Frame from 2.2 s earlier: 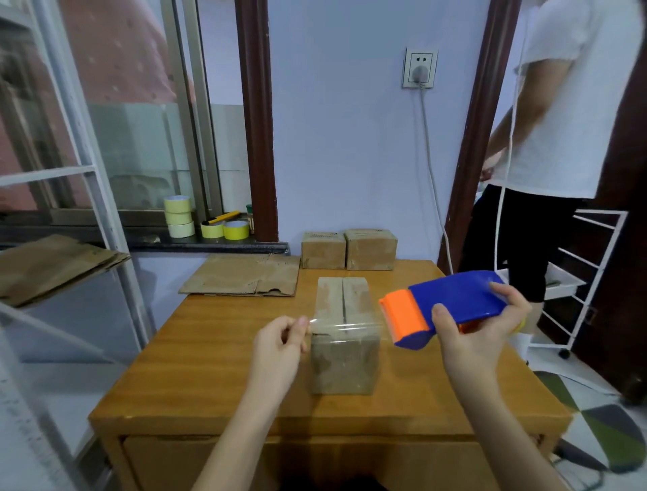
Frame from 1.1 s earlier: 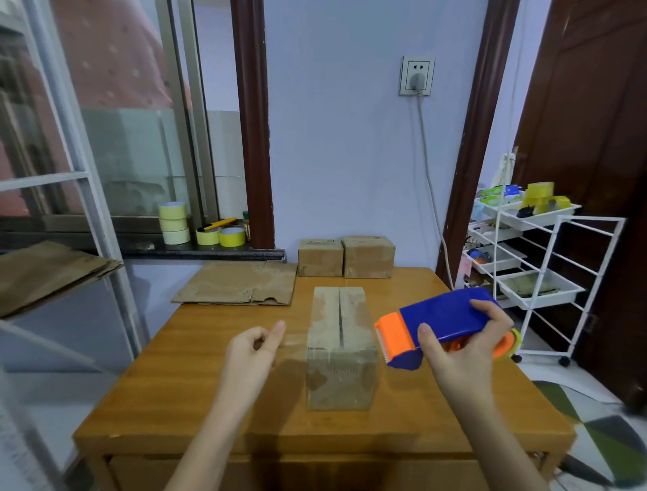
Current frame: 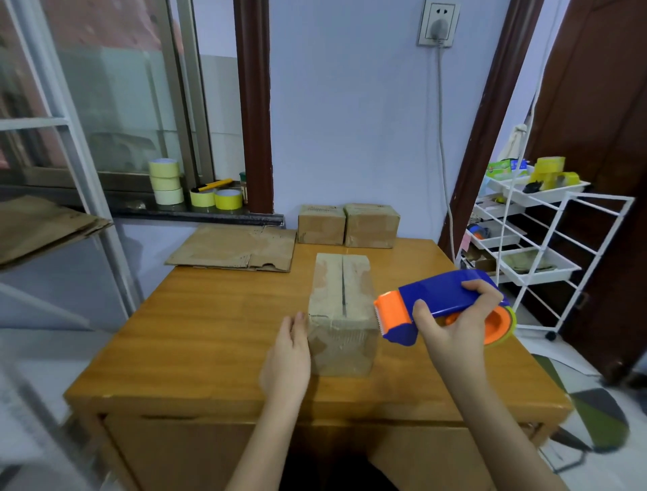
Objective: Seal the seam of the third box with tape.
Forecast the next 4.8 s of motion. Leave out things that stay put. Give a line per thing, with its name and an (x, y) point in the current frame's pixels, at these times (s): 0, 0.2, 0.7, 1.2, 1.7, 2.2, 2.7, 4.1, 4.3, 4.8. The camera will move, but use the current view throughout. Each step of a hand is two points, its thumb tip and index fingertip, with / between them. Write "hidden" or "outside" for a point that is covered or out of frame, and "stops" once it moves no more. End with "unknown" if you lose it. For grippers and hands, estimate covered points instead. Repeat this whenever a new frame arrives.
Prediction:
blue and orange tape dispenser with yellow roll: (445, 304) (444, 306) (443, 307) (444, 307) (452, 307) (450, 312) (444, 301) (416, 304) (422, 318) (439, 330)
left hand: (297, 310)/(286, 306) (290, 320)/(292, 307) (342, 343)/(331, 289) (370, 321)/(371, 274) (351, 365)/(359, 321) (358, 341)/(363, 317) (370, 325)/(376, 282) (374, 320)/(379, 282) (373, 319)/(378, 283) (352, 322)/(376, 277)
right hand: (415, 302)/(457, 282) (417, 300)/(458, 280) (417, 299)/(457, 281) (420, 299)/(458, 283) (436, 296)/(475, 285) (420, 306)/(448, 287) (398, 291)/(426, 275) (402, 342)/(395, 302) (411, 353)/(407, 313) (450, 362)/(432, 331)

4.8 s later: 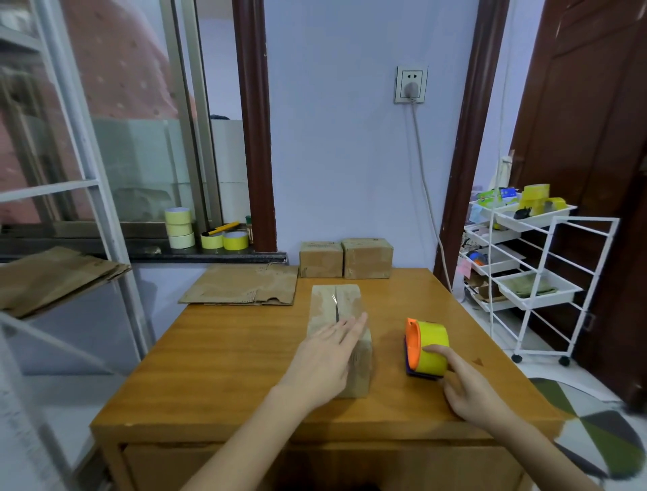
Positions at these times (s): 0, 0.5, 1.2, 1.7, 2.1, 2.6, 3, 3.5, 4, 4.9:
left hand: (347, 344)/(365, 303) (335, 337)/(323, 290) (318, 335)/(312, 310) (306, 358)/(315, 334) (311, 361)/(315, 340) (318, 353)/(314, 342) (311, 359)/(314, 341) (322, 350)/(312, 345) (331, 345)/(315, 337) (318, 350)/(319, 346)
right hand: (442, 381)/(422, 351) (444, 366)/(437, 340) (360, 336)/(359, 315) (368, 356)/(363, 336) (364, 357)/(362, 337) (362, 356)/(361, 338) (368, 352)/(364, 339) (357, 339)/(365, 343) (358, 346)/(363, 339) (368, 341)/(363, 346)

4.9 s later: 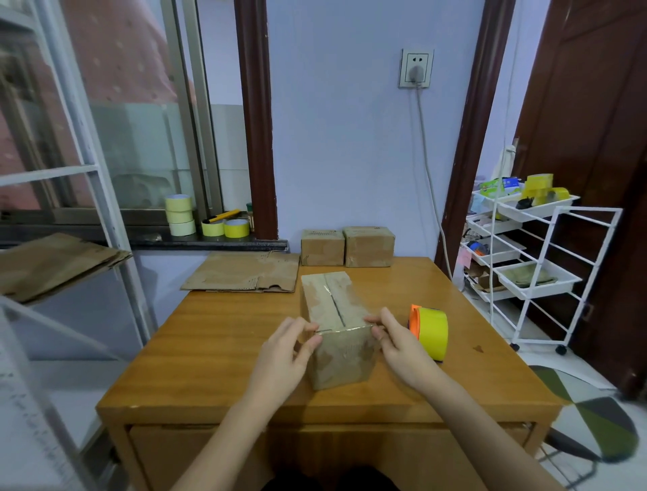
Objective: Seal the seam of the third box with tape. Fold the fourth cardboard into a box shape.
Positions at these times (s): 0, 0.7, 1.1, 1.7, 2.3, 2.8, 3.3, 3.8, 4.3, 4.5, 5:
small taped cardboard box: (339, 329) (322, 338) (323, 330) (331, 259) (328, 255) (329, 249) stops
foldable brown cardboard carton: (243, 272) (243, 272) (243, 272) (243, 272) (243, 272) (243, 272) (242, 269) (241, 275) (232, 308) (239, 328) (279, 347)
left hand: (320, 335)/(321, 331) (350, 331)/(351, 302) (299, 336)/(278, 315) (308, 255)/(295, 246) (308, 256)/(298, 248) (262, 259)/(256, 244) (204, 275)/(194, 270) (193, 283)/(181, 284) (174, 320)/(167, 333) (176, 336)/(167, 351) (204, 333)/(198, 350)
right hand: (371, 326)/(365, 331) (382, 321)/(378, 311) (365, 320)/(370, 304) (366, 244)/(367, 248) (355, 243)/(362, 246) (308, 239)/(312, 236) (261, 277)/(273, 272) (263, 281)/(272, 282) (274, 311)/(282, 314) (295, 326)/(303, 330) (347, 327)/(358, 336)

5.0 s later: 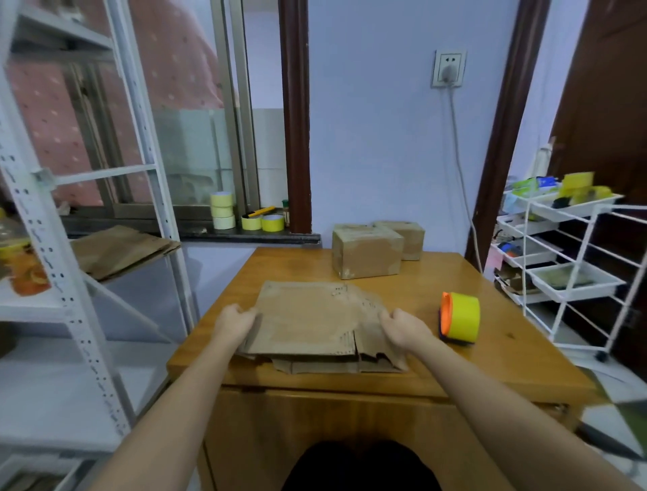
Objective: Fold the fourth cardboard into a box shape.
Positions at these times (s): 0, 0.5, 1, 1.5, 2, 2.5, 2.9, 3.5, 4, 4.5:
foldable brown cardboard carton: (318, 324) (347, 318) (353, 312) (368, 293) (368, 296) (368, 294) stops
left hand: (254, 308)/(249, 322) (298, 289)/(294, 299) (307, 282)/(314, 298) (320, 298)/(309, 269) (325, 303)/(304, 272) (309, 231)/(313, 236) (324, 262)/(315, 236) (331, 264)/(322, 235) (334, 267)/(327, 249) (330, 252)/(324, 226)
right hand: (382, 308)/(392, 318) (397, 285)/(398, 317) (399, 286)/(396, 308) (402, 323)/(419, 282) (412, 321)/(432, 277) (428, 236)/(430, 230) (423, 263)/(419, 239) (426, 295)/(420, 243) (423, 292)/(422, 240) (432, 272)/(422, 240)

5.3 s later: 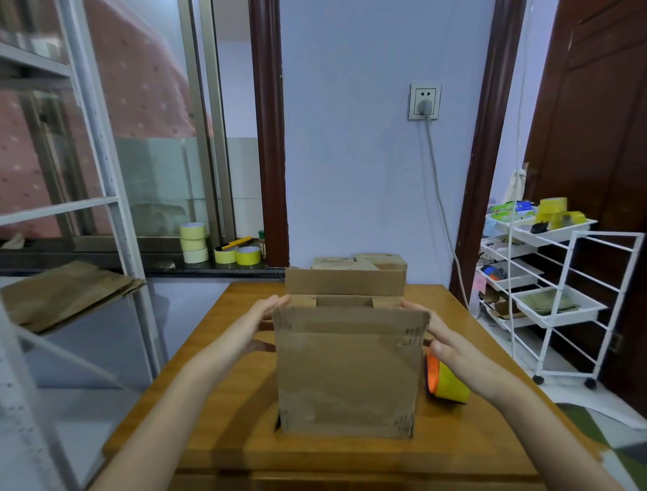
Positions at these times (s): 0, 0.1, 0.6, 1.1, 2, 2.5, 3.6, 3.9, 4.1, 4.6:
foldable brown cardboard carton: (348, 354) (347, 355) (344, 355) (347, 356) (350, 360) (347, 317) (338, 350) (342, 348) (343, 361) (348, 368)
left hand: (284, 290)/(296, 292) (280, 292)/(292, 297) (288, 309)/(280, 283) (290, 307)/(282, 268) (295, 299)/(292, 293) (287, 310)/(281, 285) (280, 397)/(275, 392) (283, 400)/(279, 394) (276, 408)/(286, 387) (256, 362)/(267, 355)
right hand: (423, 336)/(392, 302) (416, 328)/(389, 310) (400, 320)/(399, 303) (401, 313)/(402, 268) (398, 302)/(394, 307) (407, 306)/(406, 280) (392, 369)/(397, 363) (392, 393)/(400, 363) (389, 418)/(398, 370) (416, 390)/(408, 359)

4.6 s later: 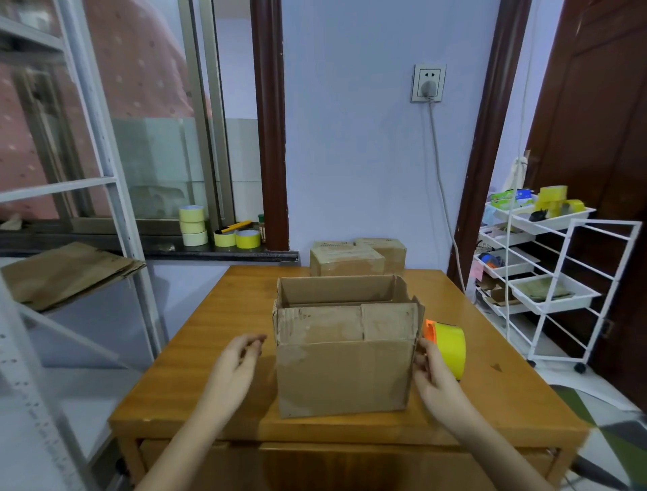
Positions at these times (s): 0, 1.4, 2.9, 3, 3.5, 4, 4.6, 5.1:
left hand: (258, 339)/(268, 333) (318, 340)/(312, 299) (302, 321)/(298, 297) (299, 320)/(297, 293) (305, 318)/(299, 265) (300, 317)/(314, 300) (306, 314)/(318, 300) (307, 316)/(320, 302)
right hand: (413, 368)/(406, 339) (402, 339)/(387, 301) (394, 330)/(399, 305) (393, 331)/(400, 297) (387, 329)/(386, 264) (395, 326)/(376, 307) (485, 376)/(478, 341) (435, 385)/(433, 356)

